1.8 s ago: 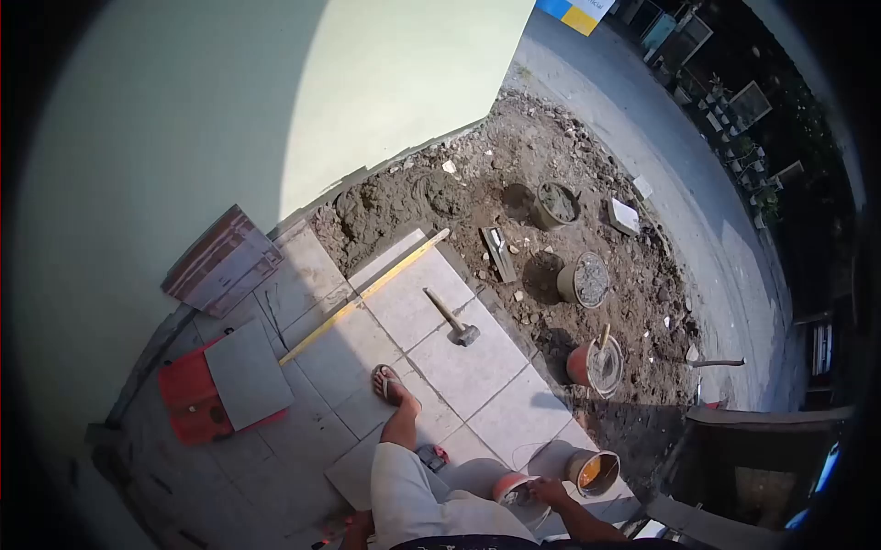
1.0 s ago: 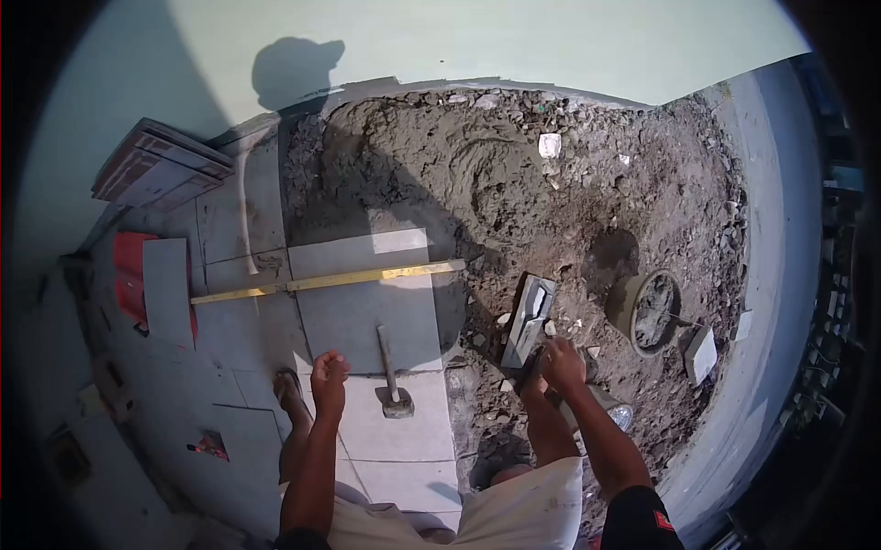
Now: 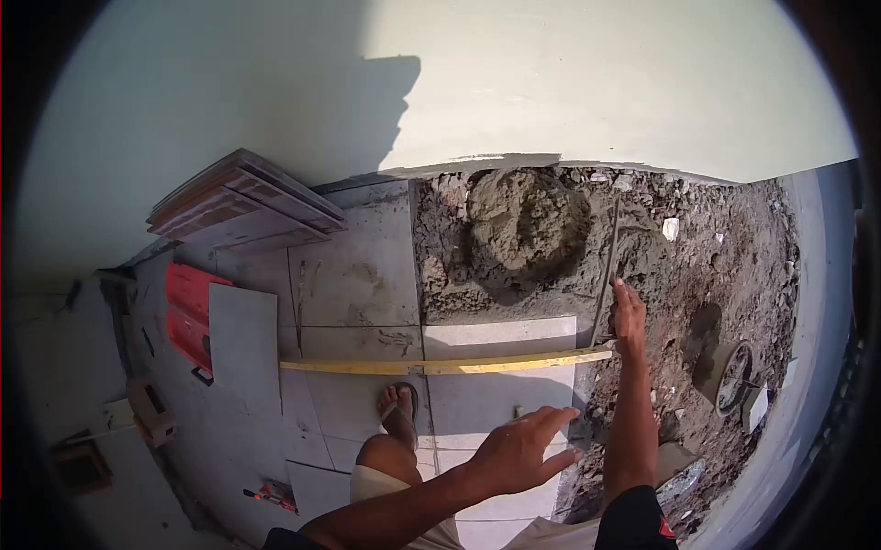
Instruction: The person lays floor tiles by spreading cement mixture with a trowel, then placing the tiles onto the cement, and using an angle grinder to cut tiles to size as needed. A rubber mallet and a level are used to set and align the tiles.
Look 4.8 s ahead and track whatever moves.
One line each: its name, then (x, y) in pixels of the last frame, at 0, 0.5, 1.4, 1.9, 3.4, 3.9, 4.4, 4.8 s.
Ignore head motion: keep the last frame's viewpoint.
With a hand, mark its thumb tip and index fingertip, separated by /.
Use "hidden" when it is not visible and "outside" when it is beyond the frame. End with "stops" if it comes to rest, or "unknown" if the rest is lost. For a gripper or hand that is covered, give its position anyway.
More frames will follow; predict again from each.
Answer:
rectangular cement trowel: (606, 275) (540, 245) (528, 255) (535, 237) (540, 226) (540, 234) (460, 237) (495, 271)
left hand: (576, 452)/(571, 412) (386, 238)/(379, 221) stops
right hand: (619, 283)/(612, 286) (527, 245)/(535, 250) (522, 260)/(535, 263) (529, 234)/(541, 245) (543, 245)/(554, 236) (538, 229)/(539, 237) (453, 240)/(468, 236) (497, 281)/(491, 263)

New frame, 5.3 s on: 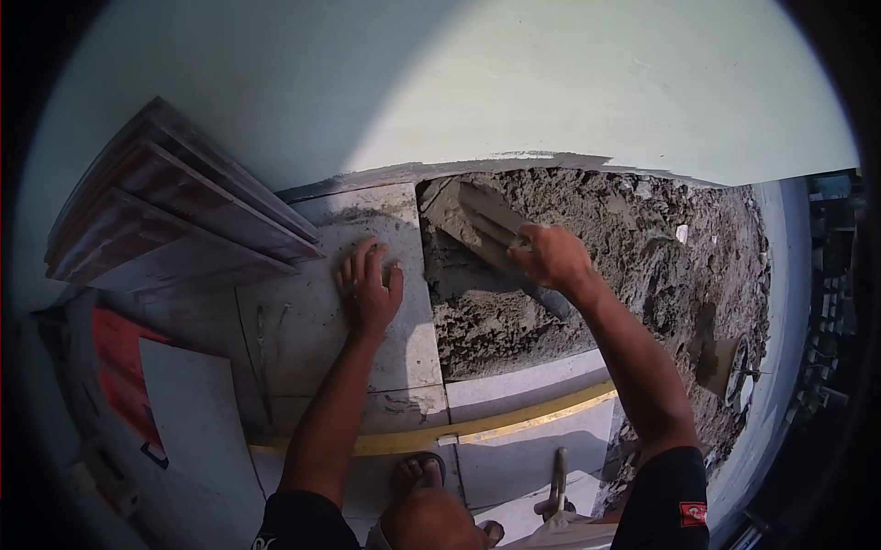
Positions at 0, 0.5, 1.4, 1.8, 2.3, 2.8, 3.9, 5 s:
rectangular cement trowel: (498, 242) (494, 282) (453, 276) (471, 354) (479, 296) (537, 252) (488, 296) (571, 278)
right hand: (519, 250)/(527, 231) (513, 292)/(521, 275) (441, 296)/(452, 276) (445, 390)/(457, 387) (477, 312)/(495, 286) (544, 287)/(557, 268) (505, 306)/(510, 298) (588, 310)/(589, 283)

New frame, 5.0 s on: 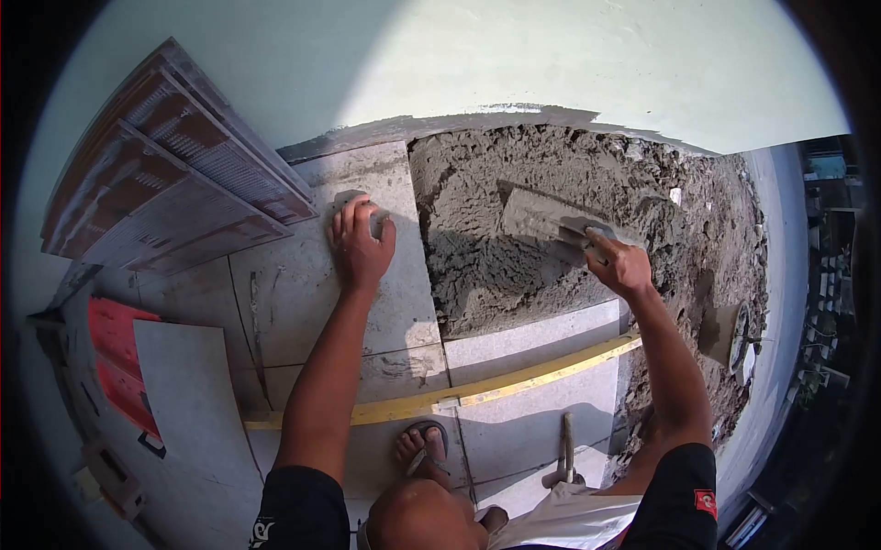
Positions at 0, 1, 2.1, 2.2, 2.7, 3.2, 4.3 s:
rectangular cement trowel: (567, 230) (617, 201) (625, 290) (650, 269) (523, 222) (604, 187) (596, 225)
right hand: (587, 260)/(586, 234) (620, 217)/(627, 212) (634, 305)/(631, 305) (656, 274)/(647, 285) (539, 232)/(536, 234) (609, 214)/(619, 209) (602, 230)/(607, 229)

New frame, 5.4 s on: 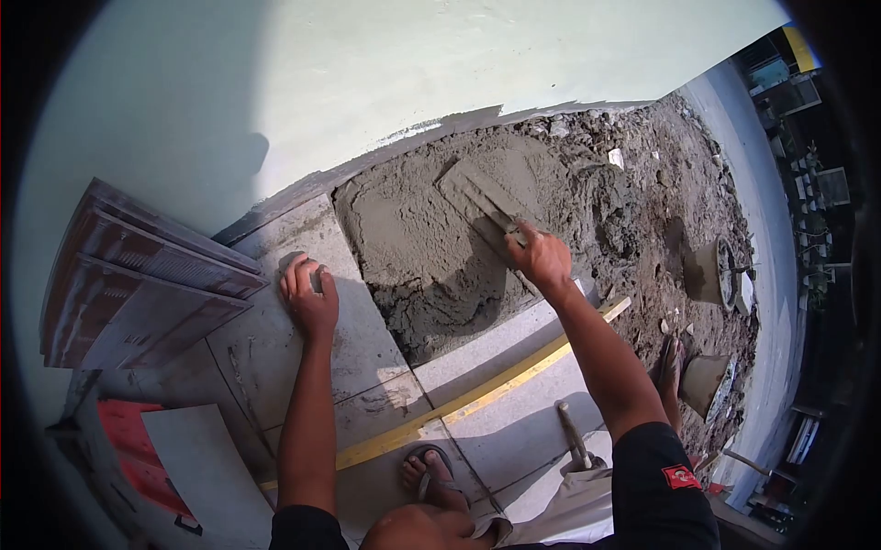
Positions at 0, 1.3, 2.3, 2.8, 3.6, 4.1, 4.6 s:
rectangular cement trowel: (491, 216) (377, 256) (391, 264) (539, 196) (426, 230) (453, 295) (502, 187)
right hand: (508, 237)/(520, 222) (366, 303)/(377, 269) (400, 285)/(403, 272) (541, 211)/(541, 207) (448, 228)/(459, 221) (478, 293)/(472, 274) (527, 202)/(534, 186)

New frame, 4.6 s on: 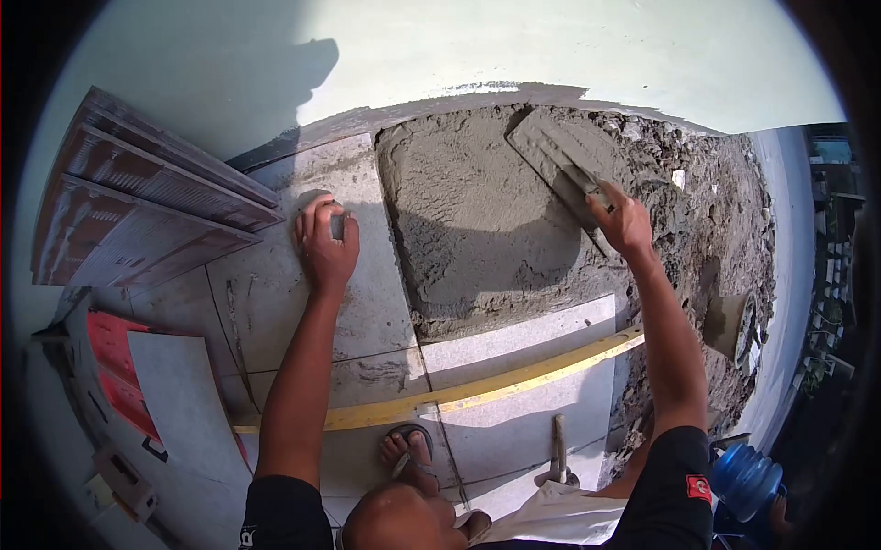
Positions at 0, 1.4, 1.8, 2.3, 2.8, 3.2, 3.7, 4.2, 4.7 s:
rectangular cement trowel: (567, 176) (536, 387) (654, 311) (696, 289) (498, 334) (484, 313) (523, 277) (603, 170) (587, 169)
right hand: (590, 201)/(601, 186) (563, 336)/(567, 332) (662, 307)/(662, 302) (709, 302)/(716, 298) (541, 312)/(553, 302) (528, 304)/(541, 294) (548, 272)/(556, 243) (606, 183)/(622, 182) (590, 200)/(606, 190)

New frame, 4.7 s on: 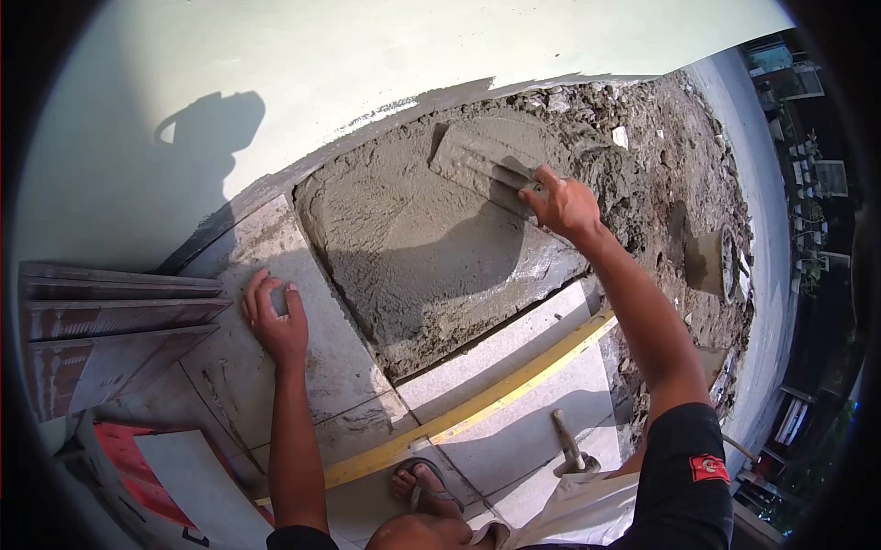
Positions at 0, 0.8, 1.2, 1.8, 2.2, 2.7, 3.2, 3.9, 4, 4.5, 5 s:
rectangular cement trowel: (501, 176) (424, 223) (465, 218) (703, 243) (677, 310) (685, 322) stops
rubber mallet with wooden handle: (571, 447) (571, 447) (571, 447) (571, 447) (571, 447) (574, 458) (677, 358) (635, 291) (630, 294) (625, 305) (632, 297)
left hand: (288, 291)/(278, 286) (285, 292)/(278, 288) (283, 289)/(277, 287) (312, 311)/(303, 301) (410, 392)/(408, 384) (411, 394)/(405, 394) (406, 390)/(401, 391) (404, 391)/(401, 394) (405, 391)/(402, 394) (405, 389)/(402, 389) (403, 389)/(401, 386)
right hand: (526, 193)/(540, 177) (451, 222)/(471, 216) (475, 213)/(497, 212) (693, 248)/(703, 251) (649, 330)/(659, 325) (577, 450)/(570, 454) (675, 398)/(666, 382) (650, 317)/(638, 312) (647, 322)/(636, 312) (641, 331)/(630, 332) (647, 328)/(642, 308)

